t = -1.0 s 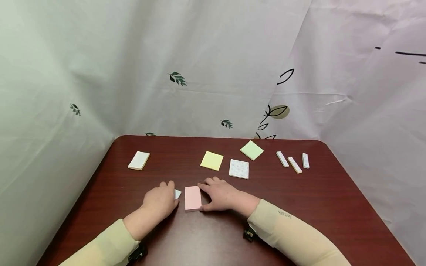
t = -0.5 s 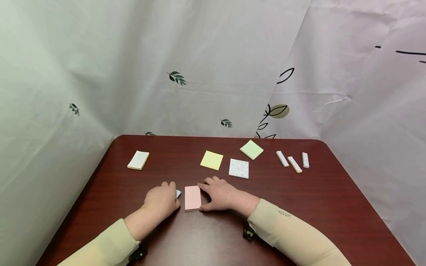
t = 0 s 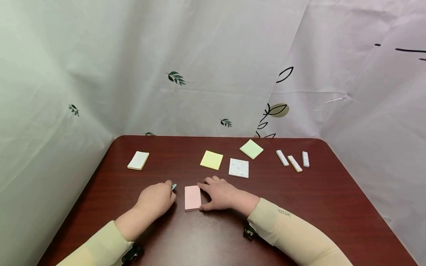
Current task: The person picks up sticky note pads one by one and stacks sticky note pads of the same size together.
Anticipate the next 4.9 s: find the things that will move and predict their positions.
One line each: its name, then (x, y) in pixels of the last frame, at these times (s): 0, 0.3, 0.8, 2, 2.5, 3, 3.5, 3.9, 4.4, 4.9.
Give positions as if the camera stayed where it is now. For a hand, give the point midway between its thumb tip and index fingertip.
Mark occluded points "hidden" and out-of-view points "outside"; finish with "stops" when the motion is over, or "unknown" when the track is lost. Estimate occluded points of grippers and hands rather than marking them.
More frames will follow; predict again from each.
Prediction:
blue rectangular sticky note pad: (173, 188) (168, 185) (165, 191) (171, 198) (171, 198) (171, 198) (172, 197) (171, 196) stops
left hand: (164, 195) (160, 189) (158, 185) (162, 195) (167, 197) (167, 201) (168, 201) (166, 197) (161, 191) (161, 191)

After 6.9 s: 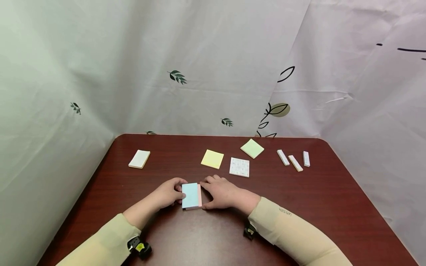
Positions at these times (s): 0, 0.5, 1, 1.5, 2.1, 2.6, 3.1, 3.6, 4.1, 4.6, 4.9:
left hand: (182, 192) (184, 193) (186, 192) (185, 193) (185, 192) (182, 189) (170, 188) (165, 182) (149, 166) (136, 160) (134, 160)

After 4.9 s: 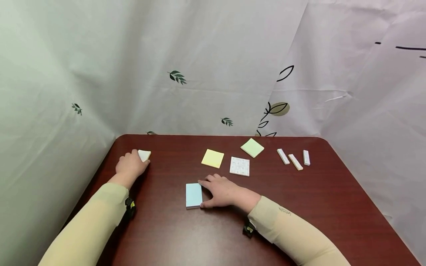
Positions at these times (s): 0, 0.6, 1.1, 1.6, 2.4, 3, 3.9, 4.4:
yellow rectangular sticky note pad with white back: (142, 157) (142, 158) (146, 162) (155, 175) (168, 194) (171, 194) (175, 191) (176, 190)
left hand: (135, 160) (135, 160) (139, 166) (149, 177) (164, 196) stops

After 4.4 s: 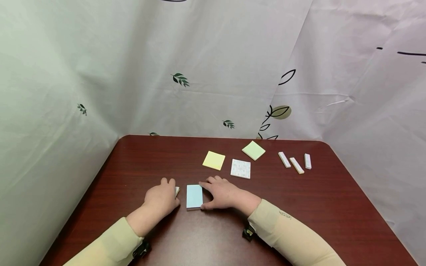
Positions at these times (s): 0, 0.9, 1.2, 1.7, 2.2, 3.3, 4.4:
yellow rectangular sticky note pad with white back: (177, 191) hidden hidden (168, 186) (166, 194) (172, 196) (173, 196)
left hand: (168, 197) (162, 189) (159, 189) (159, 189) (162, 188) (167, 192) (170, 196)

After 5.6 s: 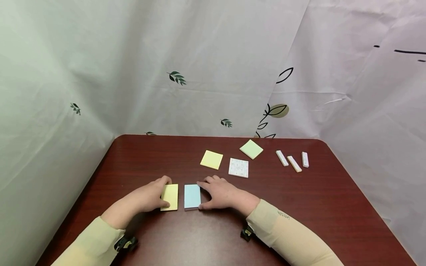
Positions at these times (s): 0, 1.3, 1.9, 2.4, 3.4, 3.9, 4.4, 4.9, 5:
yellow rectangular sticky note pad with white back: (170, 197) (185, 194) (186, 195) (188, 195) (192, 195) stops
left hand: (166, 198) (178, 189) (179, 191) (181, 192) (184, 192) (182, 183) (182, 194) unknown

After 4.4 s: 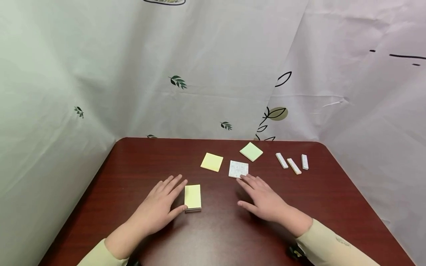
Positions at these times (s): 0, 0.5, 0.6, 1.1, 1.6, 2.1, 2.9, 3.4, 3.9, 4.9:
white patterned square sticky note pad: (238, 169) (238, 169) (238, 169) (238, 169) (238, 170) (239, 171) (239, 172) (238, 174) (238, 183) (228, 196)
right hand: (235, 193) (237, 195) (235, 192) (235, 176) (236, 168) (236, 170) (237, 171) (239, 170) (242, 180) (235, 201)

